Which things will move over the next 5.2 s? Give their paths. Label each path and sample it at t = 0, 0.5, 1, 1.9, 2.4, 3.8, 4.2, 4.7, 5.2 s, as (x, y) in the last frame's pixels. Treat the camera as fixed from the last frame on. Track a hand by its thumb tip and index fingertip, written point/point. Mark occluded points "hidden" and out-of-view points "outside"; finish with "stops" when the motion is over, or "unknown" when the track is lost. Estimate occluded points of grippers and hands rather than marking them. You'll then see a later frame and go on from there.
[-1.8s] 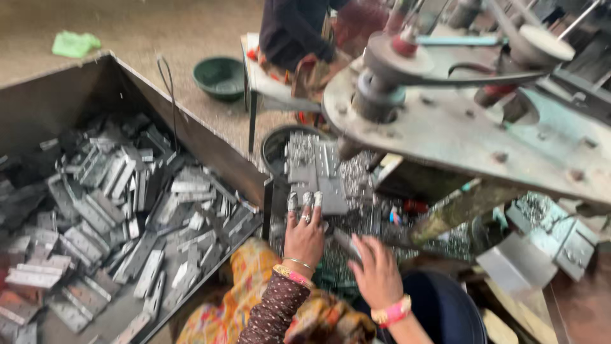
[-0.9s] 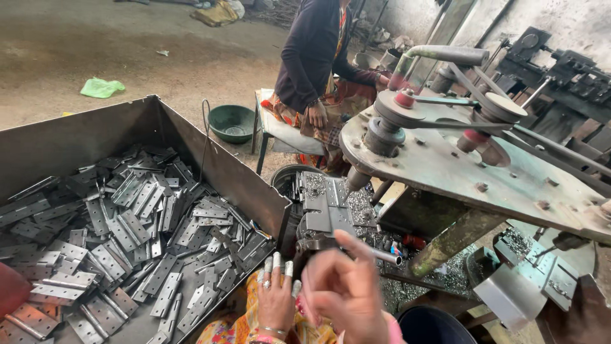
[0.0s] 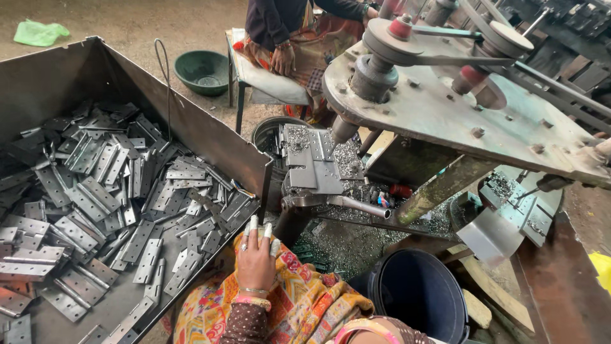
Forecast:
metal lever handle of the drill: (361, 205) (361, 205) (361, 205) (356, 235) (356, 246) (354, 247) (350, 241) (352, 243) (349, 252)
steel hinge: hidden hidden hidden hidden hidden (166, 211) (193, 235) (325, 196) (324, 181)
left hand: (269, 252)/(266, 232) (271, 267)/(267, 248) (270, 262)/(266, 241) (278, 272)/(273, 246) (265, 273)/(254, 252) (180, 219)/(179, 215) (193, 252)/(177, 238) (336, 214)/(323, 204) (329, 202)/(323, 192)
right hand: (324, 285)/(324, 278) (308, 277)/(310, 270) (299, 258)/(304, 251) (367, 246)/(382, 253) (364, 264)/(377, 269) (363, 271)/(379, 272) (356, 267)/(370, 264) (350, 266)/(366, 262) (351, 276)/(359, 269)

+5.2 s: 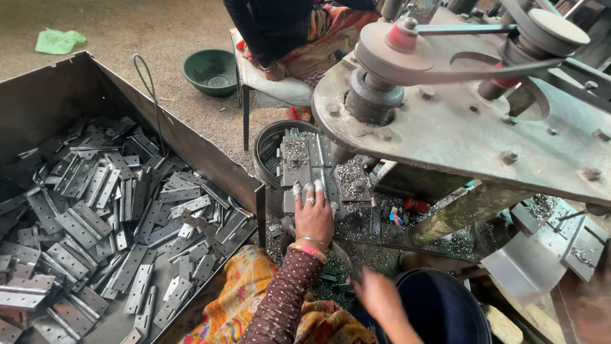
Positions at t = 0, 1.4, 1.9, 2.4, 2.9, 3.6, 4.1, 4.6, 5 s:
steel hinge: (323, 183) (321, 169) (322, 161) (324, 174) (322, 200) (325, 184) (325, 183) (325, 182) (322, 168)
left hand: (327, 207)/(321, 195) (323, 193)/(319, 191) (321, 194)/(318, 195) (328, 203)/(323, 204) (334, 214)/(332, 210) (333, 207)/(322, 195) (331, 204)/(323, 196) (327, 202)/(321, 194) (323, 197)/(321, 192)
right hand: (352, 285)/(361, 277) (352, 282)/(365, 280) (352, 286)/(365, 283) (358, 268)/(366, 262) (365, 255)/(376, 242) (360, 264)/(370, 250) (351, 280)/(364, 271) (350, 282)/(360, 277) (346, 281)/(355, 280)

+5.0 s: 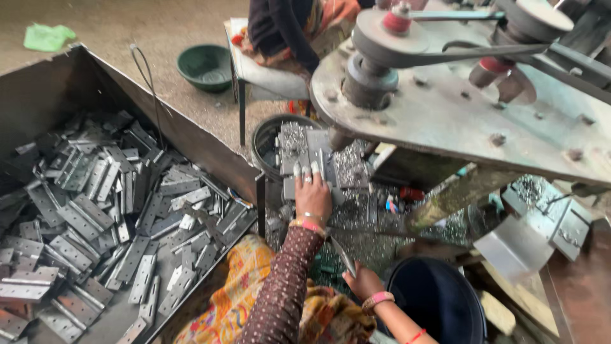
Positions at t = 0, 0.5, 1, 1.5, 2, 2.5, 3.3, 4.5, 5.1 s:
metal lever handle of the drill: (344, 257) (342, 258) (341, 266) (346, 270) (363, 242) (364, 242) (364, 247) (345, 254) (344, 253)
steel hinge: hidden hidden hidden hidden hidden (114, 263) (143, 242) (323, 186) (322, 173)
left hand: (323, 192)/(321, 188) (324, 196)/(322, 188) (322, 192)/(319, 186) (330, 192)/(327, 188) (168, 263)/(139, 264) (132, 255)/(130, 255) (151, 247)/(137, 241) (331, 205)/(325, 201) (325, 198)/(321, 192)
right hand: (344, 276)/(353, 275) (343, 277)/(353, 275) (342, 282)/(352, 276) (347, 285)/(358, 278) (366, 262)/(379, 250) (368, 267)/(381, 258) (366, 265)/(380, 260) (347, 273)/(362, 266) (348, 276)/(360, 274)

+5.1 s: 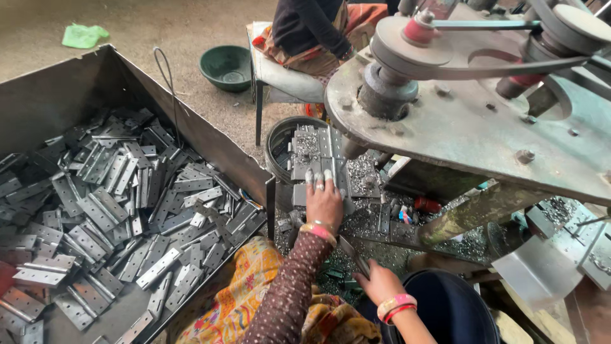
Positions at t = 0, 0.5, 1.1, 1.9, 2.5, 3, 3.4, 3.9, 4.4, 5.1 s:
metal lever handle of the drill: (354, 256) (354, 257) (350, 273) (355, 257) (355, 256) (349, 270) (354, 261) (356, 269) (357, 260) (376, 250)
steel hinge: (333, 175) (332, 165) (332, 162) (353, 218) (338, 193) (336, 184) (333, 177) (332, 175) (334, 158) (335, 161)
left hand: (336, 200)/(332, 194) (333, 187)/(331, 181) (331, 187)/(330, 185) (344, 222)/(344, 216) (338, 212)/(324, 193) (337, 206)/(331, 194) (336, 201)/(331, 191) (336, 194)/(331, 186) (335, 189)/(331, 184) (263, 242)/(259, 232)
right hand: (357, 280)/(370, 278) (357, 280)/(369, 276) (351, 294)/(363, 285) (362, 264)/(371, 252) (362, 266)/(371, 257) (348, 286)/(359, 280) (357, 288)/(369, 279) (358, 290)/(370, 280) (360, 283)/(372, 270) (391, 251)/(399, 241)

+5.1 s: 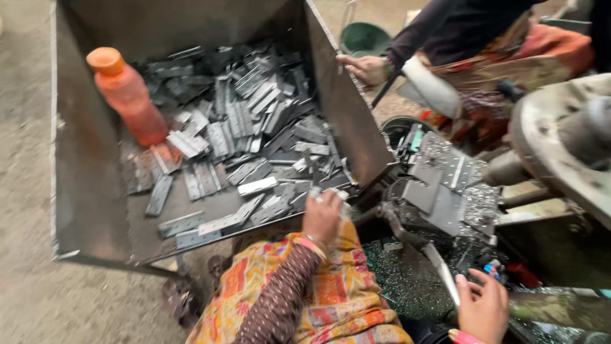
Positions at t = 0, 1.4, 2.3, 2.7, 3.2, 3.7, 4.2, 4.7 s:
metal lever handle of the drill: (442, 271) (433, 264) (429, 264) (428, 266) (422, 261) (420, 263) (402, 271) (403, 273)
steel hinge: (258, 186) (263, 184) (258, 192) (256, 201) (362, 189) (454, 198) (457, 181) (456, 180)
left hand: (342, 208)/(343, 198) (255, 200)/(250, 192) (248, 200)/(247, 201) (241, 199)/(239, 185) (342, 187)/(337, 180) (428, 229)/(424, 211) (429, 208)/(427, 195) (432, 204)/(430, 193)
right hand: (459, 281)/(471, 276) (448, 279)/(454, 277) (443, 278)/(448, 278) (443, 279)/(447, 278) (422, 275)/(436, 271) (412, 286)/(433, 278) (393, 290)/(404, 290) (395, 291)/(406, 296)

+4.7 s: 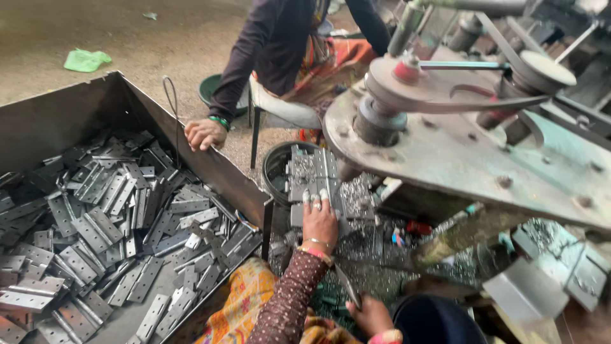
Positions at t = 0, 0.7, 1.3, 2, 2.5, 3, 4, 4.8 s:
steel hinge: (328, 194) (327, 199) (327, 195) (325, 182) (333, 214) (329, 207) (329, 202) (326, 193)
left hand: (331, 215)/(326, 205) (330, 221)/(326, 212) (329, 213)/(326, 206) (326, 204)/(325, 200) (332, 241)/(328, 230) (339, 221)/(337, 219) (332, 224)/(327, 216) (329, 215)/(326, 205)
right hand: (347, 305)/(358, 303) (350, 303)/(364, 299) (351, 299)/(364, 290) (345, 308)/(354, 307) (365, 272)/(374, 262) (365, 273)/(373, 263) (363, 273)/(368, 266) (345, 301)/(357, 291)

